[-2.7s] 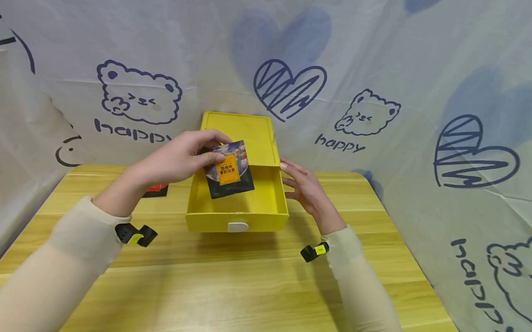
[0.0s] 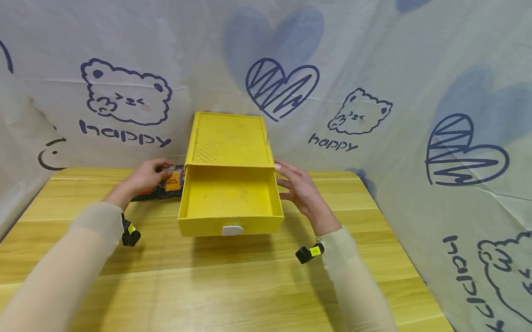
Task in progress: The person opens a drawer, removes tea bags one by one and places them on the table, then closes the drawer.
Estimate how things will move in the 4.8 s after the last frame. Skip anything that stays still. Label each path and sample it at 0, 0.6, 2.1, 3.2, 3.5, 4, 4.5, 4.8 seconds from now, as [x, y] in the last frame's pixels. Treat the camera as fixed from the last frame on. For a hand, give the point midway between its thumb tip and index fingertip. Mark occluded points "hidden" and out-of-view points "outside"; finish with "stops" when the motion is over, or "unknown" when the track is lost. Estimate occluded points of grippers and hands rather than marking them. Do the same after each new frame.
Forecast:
left hand: [177, 168] [181, 170] [179, 176] [176, 168] [175, 159] [173, 153] [176, 161] [181, 169]

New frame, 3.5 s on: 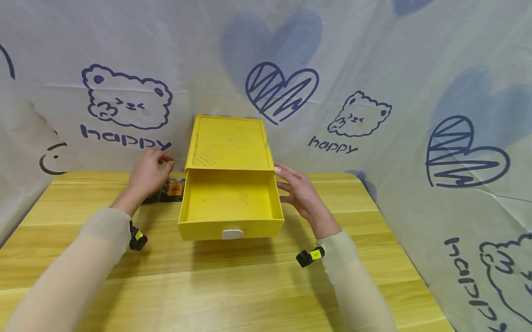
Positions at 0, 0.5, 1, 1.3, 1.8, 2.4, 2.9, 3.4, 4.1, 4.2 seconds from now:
left hand: [176, 162] [174, 157] [176, 164] [181, 172] [199, 189] [229, 221] [239, 237] [240, 243] [236, 236] [236, 236]

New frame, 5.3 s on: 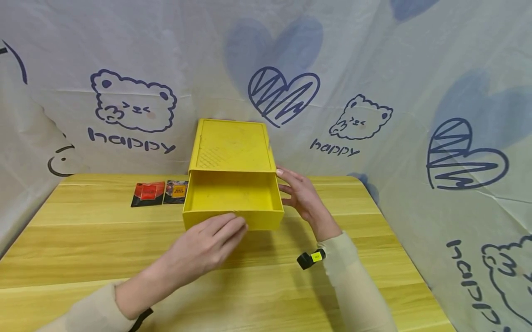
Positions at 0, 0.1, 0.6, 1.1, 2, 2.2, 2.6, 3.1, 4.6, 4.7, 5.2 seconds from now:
yellow drawer with white handle: [234, 204] [234, 203] [234, 198] [233, 191] [233, 185] stops
left hand: [238, 225] [238, 223] [238, 214] [241, 202] [241, 189] [240, 188] [240, 186] [239, 186] [240, 204] stops

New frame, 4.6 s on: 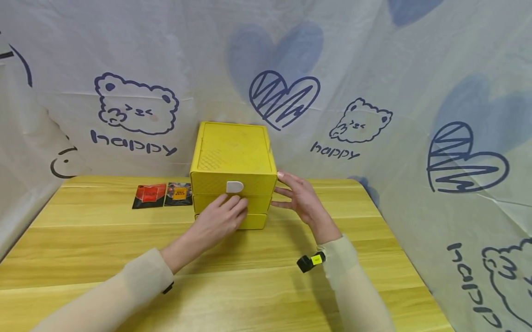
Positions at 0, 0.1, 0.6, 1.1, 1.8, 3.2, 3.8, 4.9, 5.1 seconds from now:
yellow drawer with white handle: [234, 206] [234, 206] [233, 205] [232, 209] [233, 213] [233, 228] stops
left hand: [240, 206] [240, 206] [238, 206] [237, 208] [238, 217] [239, 249] [239, 256] [239, 225] [236, 219]

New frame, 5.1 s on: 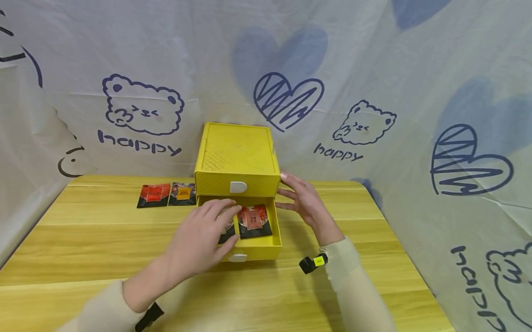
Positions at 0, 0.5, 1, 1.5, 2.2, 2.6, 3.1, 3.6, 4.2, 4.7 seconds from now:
black tea bag with cream label: [227, 231] [227, 231] [227, 231] [227, 229] [226, 230] [225, 230] [222, 230] [217, 225] [213, 216] [207, 210]
left hand: [240, 219] [238, 219] [234, 224] [226, 227] [227, 227] [228, 224] [232, 222] [229, 213] [221, 202] [211, 195]

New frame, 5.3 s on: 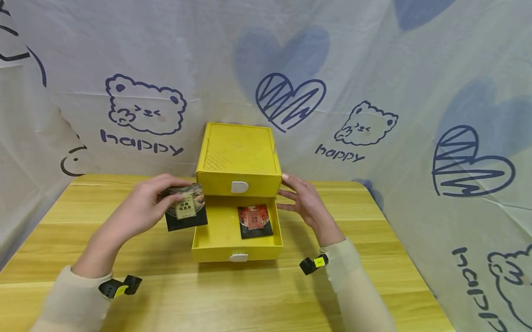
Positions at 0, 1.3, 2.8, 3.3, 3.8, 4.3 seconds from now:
black tea bag with cream label: [185, 207] [149, 216] [148, 221] stops
left hand: [190, 191] [158, 199] [158, 205] [159, 204] [158, 206] [164, 213]

